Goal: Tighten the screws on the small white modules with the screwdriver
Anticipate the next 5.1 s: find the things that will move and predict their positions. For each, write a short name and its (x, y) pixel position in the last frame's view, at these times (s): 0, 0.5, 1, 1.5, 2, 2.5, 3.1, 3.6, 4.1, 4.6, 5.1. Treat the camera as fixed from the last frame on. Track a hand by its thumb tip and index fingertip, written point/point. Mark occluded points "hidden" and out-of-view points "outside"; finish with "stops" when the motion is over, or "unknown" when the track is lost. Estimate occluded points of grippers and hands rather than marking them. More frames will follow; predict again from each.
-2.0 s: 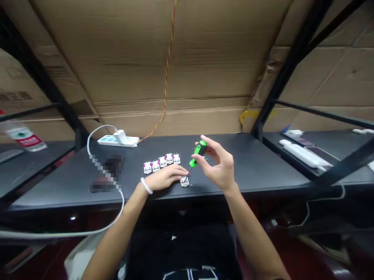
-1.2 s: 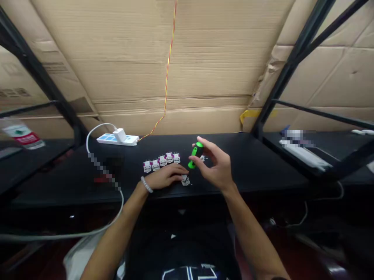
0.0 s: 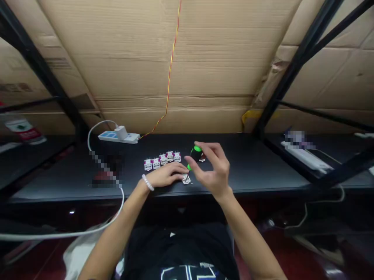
right hand: (189, 158)/(192, 143) (192, 159)/(192, 146) (198, 157)/(196, 139) (189, 158)/(189, 145) (190, 159)/(189, 147) (196, 155)/(192, 142) (192, 155)/(193, 140) (193, 157)/(192, 143) (200, 155)/(193, 137) (196, 157)/(193, 139) (197, 154)/(197, 138)

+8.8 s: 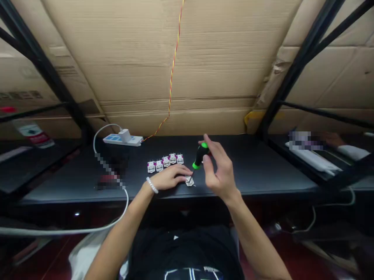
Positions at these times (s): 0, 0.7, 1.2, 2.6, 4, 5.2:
green and black screwdriver: (199, 157) (201, 158) (199, 158) (199, 160) (208, 154) (223, 149)
left hand: (190, 179)/(194, 178) (189, 179)/(195, 178) (189, 179)/(195, 178) (189, 179)/(194, 179) (189, 181)/(198, 180) (198, 187)/(200, 188)
right hand: (204, 157)/(201, 135) (202, 157)/(200, 136) (204, 158)/(201, 135) (197, 160)/(198, 137) (200, 153)/(208, 137) (215, 146)/(226, 132)

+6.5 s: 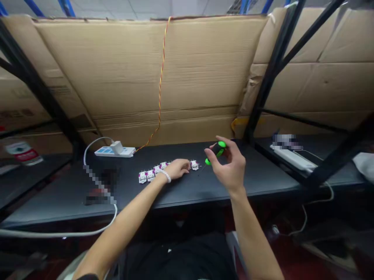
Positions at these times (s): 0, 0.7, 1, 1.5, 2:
green and black screwdriver: (214, 153) (213, 154) (214, 153) (212, 154) (202, 157)
left hand: (187, 172)/(188, 172) (186, 171)/(190, 167) (188, 170)/(192, 164) (169, 180)/(180, 170) (174, 185)/(178, 177)
right hand: (207, 150)/(214, 138) (206, 150)/(214, 138) (206, 150)/(214, 138) (204, 152)/(213, 137) (196, 157)/(202, 140)

